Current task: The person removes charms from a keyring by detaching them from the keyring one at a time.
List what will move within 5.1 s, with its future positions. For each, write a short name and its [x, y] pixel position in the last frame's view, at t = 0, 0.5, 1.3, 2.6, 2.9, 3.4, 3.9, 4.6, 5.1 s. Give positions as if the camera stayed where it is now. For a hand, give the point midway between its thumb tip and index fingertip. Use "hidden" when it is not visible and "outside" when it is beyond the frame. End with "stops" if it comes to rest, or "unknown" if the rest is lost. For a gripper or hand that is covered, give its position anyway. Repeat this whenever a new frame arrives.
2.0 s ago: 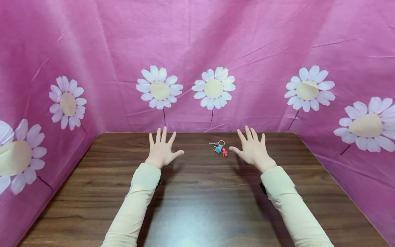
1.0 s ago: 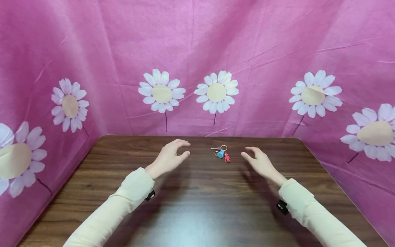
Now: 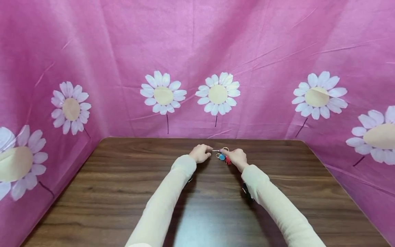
keyring with key and blue charm: [222, 154] [223, 155] [221, 158] [220, 156] [222, 159] [220, 167] [218, 168] [215, 171] [212, 171]
red figure charm: [228, 161] [229, 163] [231, 165] [231, 167] [227, 166] hidden hidden [224, 181] [220, 181]
left hand: [215, 152] [223, 151] [218, 156] [223, 152] [222, 152] [220, 160] [218, 160] stops
right hand: [229, 156] [228, 158] [228, 161] [225, 156] [224, 159] [221, 169] stops

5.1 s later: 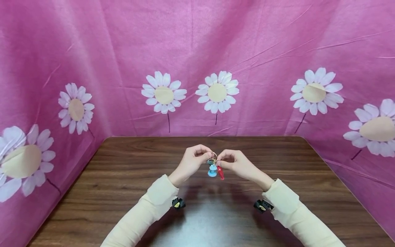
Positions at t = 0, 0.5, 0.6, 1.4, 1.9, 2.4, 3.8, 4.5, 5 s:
red figure charm: [220, 173] [227, 171] [228, 172] hidden hidden [232, 170] [227, 168] [224, 169] [223, 170]
left hand: [216, 155] [216, 156] [216, 156] [216, 157] [222, 159] [221, 159] [222, 162] [219, 163] [218, 162]

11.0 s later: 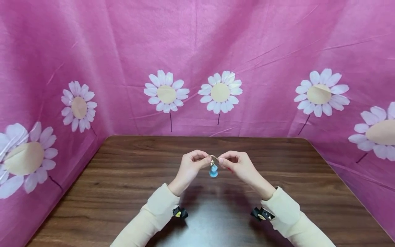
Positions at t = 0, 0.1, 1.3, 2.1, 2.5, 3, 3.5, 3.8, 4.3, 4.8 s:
keyring with key and blue charm: [214, 167] [215, 168] [214, 166] [213, 167] [211, 167] [209, 170] [208, 170] [207, 171] [206, 168] [203, 167]
red figure charm: hidden [232, 170] [226, 167] [225, 168] [224, 169] [224, 172] [220, 167] [218, 165] [220, 164] [215, 161]
left hand: [214, 159] [216, 162] [215, 158] [209, 156] [209, 157] [214, 163] [212, 162] [210, 162] [208, 160] [206, 158]
right hand: [222, 162] [222, 162] [219, 160] [216, 159] [217, 161] [216, 163] [215, 165] [216, 167] [216, 166] [215, 163]

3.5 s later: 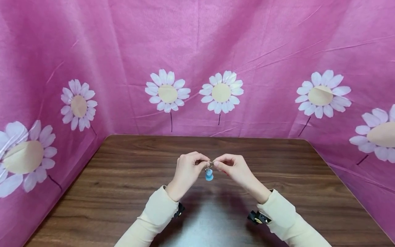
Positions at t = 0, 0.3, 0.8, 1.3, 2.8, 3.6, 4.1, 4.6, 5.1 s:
red figure charm: [222, 168] [220, 166] [222, 165] [217, 161] [223, 154] [225, 159] stops
left hand: [214, 163] [212, 163] [210, 160] [207, 159] [204, 163] [207, 166] stops
right hand: [217, 165] [217, 168] [218, 166] [217, 164] [227, 158] [230, 162] [232, 160] [237, 154] [231, 156]

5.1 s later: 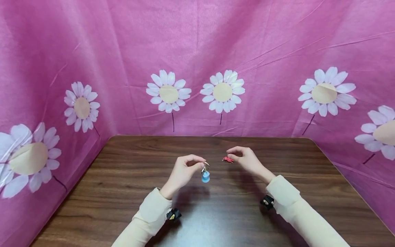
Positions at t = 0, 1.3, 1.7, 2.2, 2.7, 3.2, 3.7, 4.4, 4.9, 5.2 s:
keyring with key and blue charm: [206, 173] [211, 174] [212, 172] [215, 171] [214, 174] [214, 171] [215, 170] [214, 173] stops
left hand: [208, 164] [211, 163] [210, 164] [211, 167] [212, 167] [212, 173] [214, 173] [213, 173] [213, 171] [212, 170]
right hand: [232, 156] [212, 177] [215, 174] [217, 171] [215, 173] [215, 169] [217, 166] [216, 170] stops

